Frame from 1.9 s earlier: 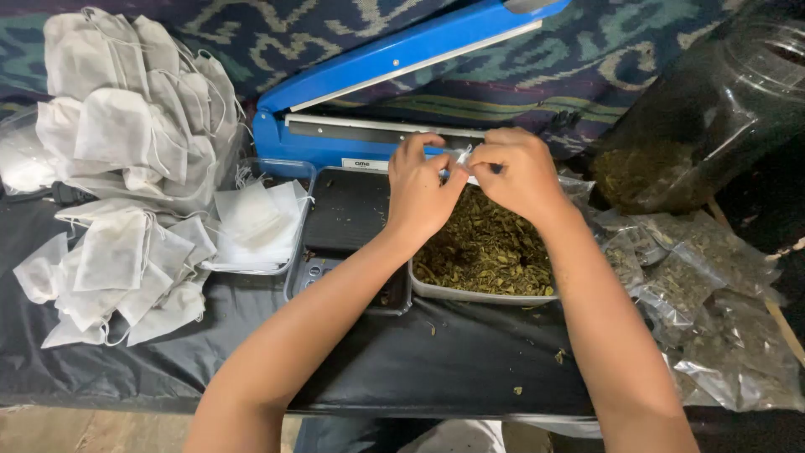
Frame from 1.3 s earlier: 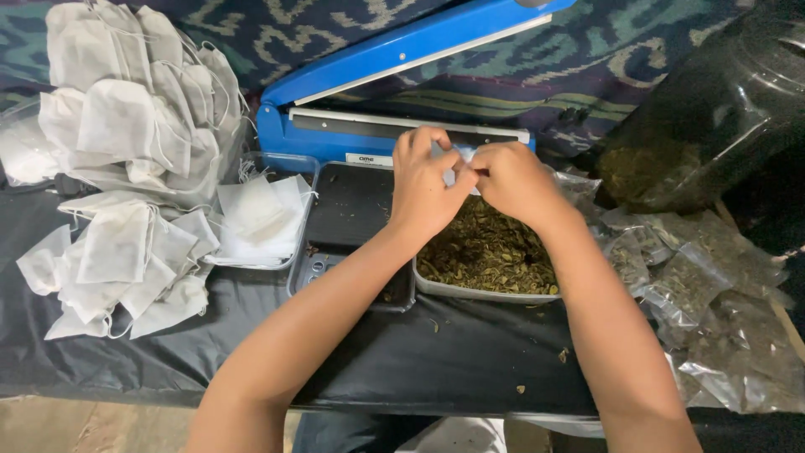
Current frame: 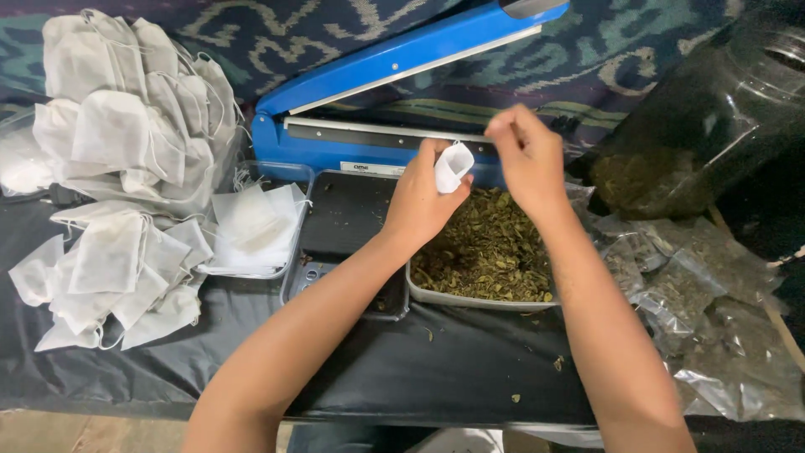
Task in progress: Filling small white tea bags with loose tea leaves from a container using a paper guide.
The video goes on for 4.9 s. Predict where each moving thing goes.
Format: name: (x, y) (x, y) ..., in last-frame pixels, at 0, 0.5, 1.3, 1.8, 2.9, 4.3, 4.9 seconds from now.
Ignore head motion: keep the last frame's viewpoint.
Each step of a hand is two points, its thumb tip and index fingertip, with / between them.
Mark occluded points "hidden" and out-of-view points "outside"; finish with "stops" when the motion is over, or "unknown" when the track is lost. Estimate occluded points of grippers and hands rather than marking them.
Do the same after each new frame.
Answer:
white drawstring tea bag: (452, 169) (452, 170) (452, 169) (450, 169) (466, 197) (467, 203) (467, 194)
left hand: (467, 181)/(452, 154) (470, 183)/(452, 155) (466, 182)/(448, 153) (460, 184)/(447, 155) (461, 212)/(470, 183) (469, 223)/(469, 185) (473, 209)/(470, 183)
right hand: (498, 115)/(488, 134) (466, 284)/(458, 243) (455, 282)/(440, 248) (464, 286)/(447, 265) (493, 196)/(483, 166) (499, 203)/(476, 169) (497, 209)/(484, 186)

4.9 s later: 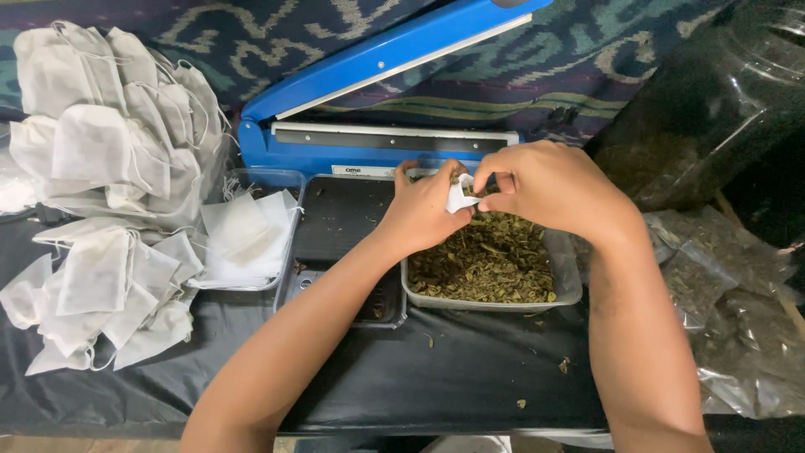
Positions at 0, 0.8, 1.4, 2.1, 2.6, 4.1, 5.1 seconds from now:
white drawstring tea bag: (460, 195) (454, 204) (462, 184) (453, 177) (462, 193) (470, 188) (464, 186)
left hand: (468, 209)/(464, 182) (476, 208)/(480, 189) (480, 199)/(468, 174) (458, 189)/(451, 175) (471, 208)/(465, 183) (488, 212)/(459, 164) (481, 205)/(472, 188)
right hand: (492, 209)/(477, 186) (469, 209)/(477, 215) (500, 230)/(503, 202) (476, 256)/(475, 254) (487, 193)/(465, 150) (477, 169)/(491, 180) (466, 279)/(462, 248)

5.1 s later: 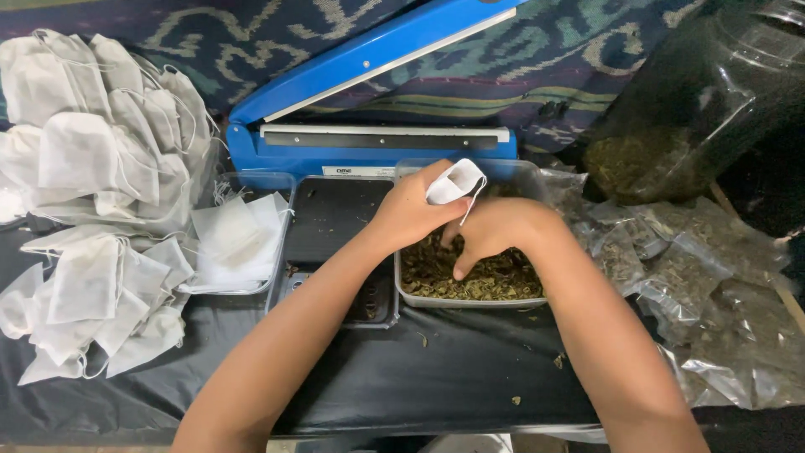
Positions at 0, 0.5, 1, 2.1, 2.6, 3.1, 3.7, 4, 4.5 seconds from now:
white drawstring tea bag: (454, 184) (456, 183) (458, 189) (455, 188) (464, 208) (435, 173) (367, 200) (355, 228) (369, 222)
left hand: (471, 203)/(463, 186) (463, 205)/(458, 191) (465, 209)/(462, 194) (476, 208)/(468, 201) (466, 187)/(450, 214) (444, 160)/(435, 173) (348, 202)/(346, 184) (351, 225)/(333, 215) (346, 223)/(347, 224)
right hand: (459, 277)/(455, 246) (461, 293)/(472, 279) (496, 223)/(488, 219) (477, 168)/(476, 178) (479, 174)/(479, 186) (484, 162)/(476, 155) (479, 170)/(467, 158) (475, 174)/(465, 162) (474, 176)/(463, 163)

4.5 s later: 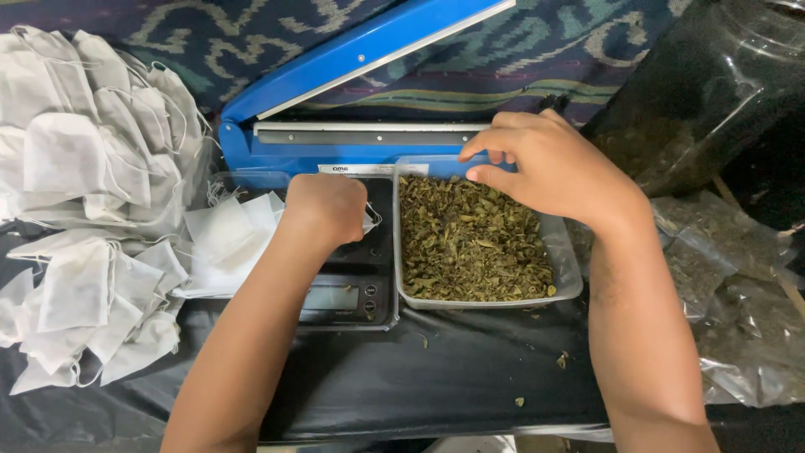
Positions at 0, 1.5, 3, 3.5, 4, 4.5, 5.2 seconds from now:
white drawstring tea bag: (366, 221) (423, 214) hidden (65, 62) (75, 75) (68, 81) (68, 81)
left hand: (342, 223)/(344, 224) (438, 187)/(440, 190) outside/(31, 76) (59, 76)/(33, 35) (33, 73)/(38, 50) (250, 215)/(245, 205) (225, 196)/(224, 200)
right hand: (473, 174)/(461, 160) (446, 180)/(461, 189) (442, 192)/(434, 179) (440, 194)/(430, 179) (439, 196)/(425, 182) (435, 205)/(426, 187) (436, 206)/(424, 190)

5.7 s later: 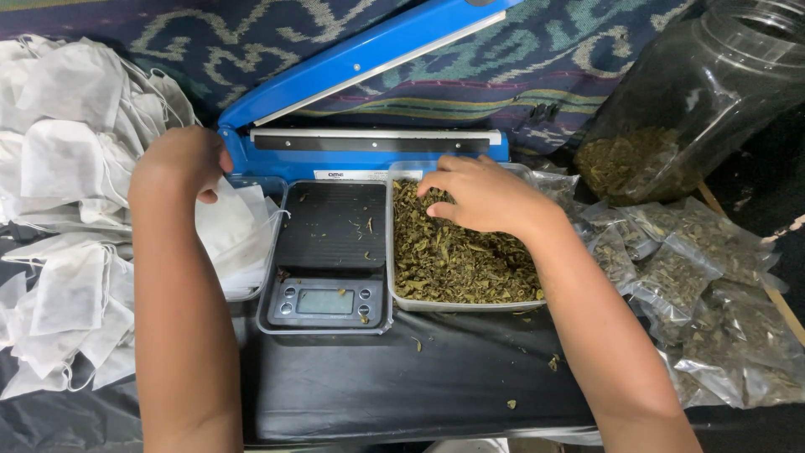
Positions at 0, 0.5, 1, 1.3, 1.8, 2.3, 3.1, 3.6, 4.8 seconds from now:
white drawstring tea bag: (224, 220) (360, 168) (431, 145) (436, 140) (416, 175) (425, 195) (454, 189) (435, 190) (428, 174)
left hand: (195, 170)/(226, 178) (330, 134)/(356, 117) (395, 139)/(402, 118) (400, 145)/(402, 122) (407, 136)/(422, 132) (433, 147)/(438, 134) (419, 146)/(419, 153) (418, 151)/(421, 144) (441, 202)/(429, 114)
right hand: (430, 212)/(421, 199) (408, 220)/(412, 191) (443, 130)/(457, 120) (449, 122)/(466, 113) (438, 134)/(449, 137) (435, 149)/(450, 145) (454, 154)/(465, 158) (435, 204)/(436, 89) (433, 189)/(437, 79)

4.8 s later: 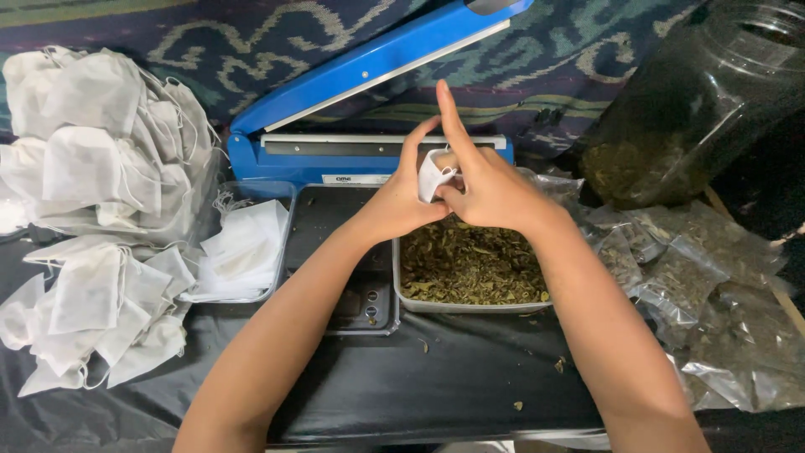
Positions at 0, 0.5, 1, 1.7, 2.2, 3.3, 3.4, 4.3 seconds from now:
left hand: (447, 204)/(435, 118) (441, 190)/(440, 150) (434, 190)/(429, 157) (435, 192)/(422, 146) (430, 189)/(424, 156) (430, 186)/(423, 154) (430, 184)/(424, 153) (416, 185)/(430, 153)
right hand: (439, 191)/(442, 83) (490, 135)/(479, 82) (485, 206)/(484, 202) (450, 264)/(440, 218) (470, 286)/(432, 223) (453, 266)/(451, 248) (454, 265)/(452, 249) (448, 174)/(455, 165)

